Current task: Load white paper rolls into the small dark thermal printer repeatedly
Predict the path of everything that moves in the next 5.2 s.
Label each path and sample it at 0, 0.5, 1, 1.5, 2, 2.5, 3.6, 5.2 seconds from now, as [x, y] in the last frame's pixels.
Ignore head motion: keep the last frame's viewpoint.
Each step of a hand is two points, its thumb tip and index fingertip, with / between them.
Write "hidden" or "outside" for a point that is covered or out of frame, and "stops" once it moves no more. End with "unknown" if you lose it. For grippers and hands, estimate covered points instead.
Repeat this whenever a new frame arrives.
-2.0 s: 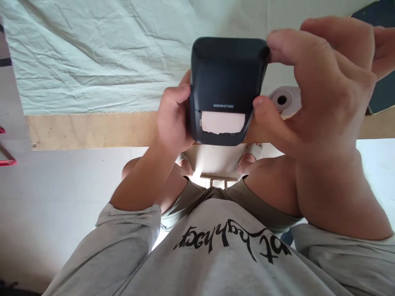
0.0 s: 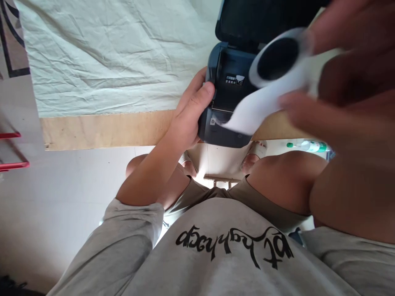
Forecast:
small dark thermal printer: [235, 92] [233, 88] [235, 86] [233, 86] [234, 87] [236, 88] [240, 83] [237, 89]
white paper roll with wide black core: [278, 70] [315, 62] [353, 53] stops
white paper roll with narrow core: [281, 96] [281, 96] [281, 96] [283, 92] [281, 86] [280, 58] [240, 104] [229, 120]
left hand: [210, 68]/[230, 76] [187, 62]/[232, 70] [203, 66]/[231, 70] [186, 63]/[229, 62] [204, 69]/[228, 69] [217, 75]/[231, 67] [225, 128]/[218, 44] [209, 80]/[226, 68]

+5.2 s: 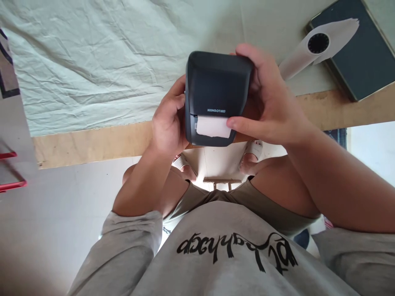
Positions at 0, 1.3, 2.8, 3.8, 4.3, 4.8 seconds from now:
white paper roll with wide black core: [309, 53] [309, 53] [303, 58] [305, 69] [315, 59] [233, 85]
white paper roll with narrow core: [214, 126] hidden [264, 85] stops
left hand: [188, 92]/[203, 80] [191, 95]/[204, 71] [190, 96]/[202, 72] [191, 99]/[204, 73] [190, 98]/[203, 71] [196, 109]/[202, 73]

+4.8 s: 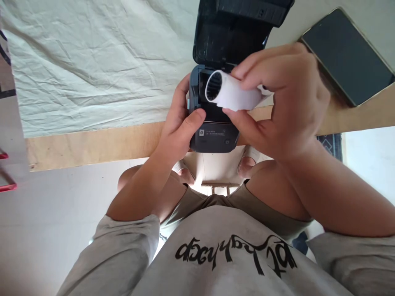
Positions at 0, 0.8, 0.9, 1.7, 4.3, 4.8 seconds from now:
small dark thermal printer: [215, 109] [219, 101] [219, 101] [220, 109] [218, 104] [219, 104]
white paper roll with wide black core: [233, 91] [221, 117] [221, 117] [217, 139] [369, 34] [299, 67]
left hand: [196, 114]/[202, 78] [216, 131]/[202, 74] [216, 131]/[202, 74] [210, 101]/[216, 97] [174, 80]/[213, 93] [171, 79]/[214, 92]

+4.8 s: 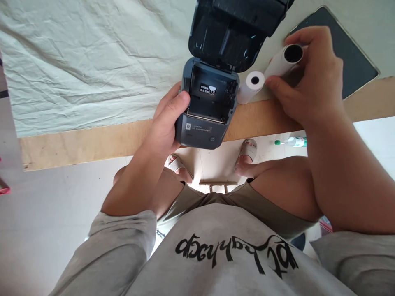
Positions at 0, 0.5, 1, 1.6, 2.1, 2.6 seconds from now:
small dark thermal printer: [208, 99] [208, 97] [205, 99] [201, 101] [204, 92] [209, 94]
white paper roll with narrow core: [251, 86] [251, 85] [251, 97] [216, 85] [204, 109] [209, 112]
right hand: [267, 88]/[284, 45] [244, 104]/[248, 77] [245, 109]/[240, 86] [216, 99]/[220, 86] [203, 131]/[213, 130] [288, 66]/[297, 2]

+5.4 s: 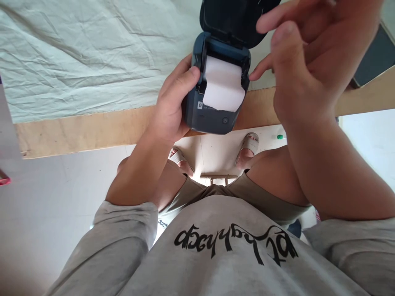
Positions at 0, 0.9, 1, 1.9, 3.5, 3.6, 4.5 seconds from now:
small dark thermal printer: hidden [222, 85] [221, 79] [220, 79] [219, 78] [220, 77] [216, 85]
white paper roll with wide black core: [323, 20] [323, 20] [323, 20] [323, 20] [337, 0] [309, 6] [220, 71]
white paper roll with narrow core: hidden [285, 42] [331, 26] [264, 73] stops
right hand: [282, 27]/[292, 14] [276, 79]/[282, 30] [310, 45]/[302, 18] [306, 58]/[324, 19] [313, 47]/outside [286, 58]/outside [229, 70]/[228, 87]

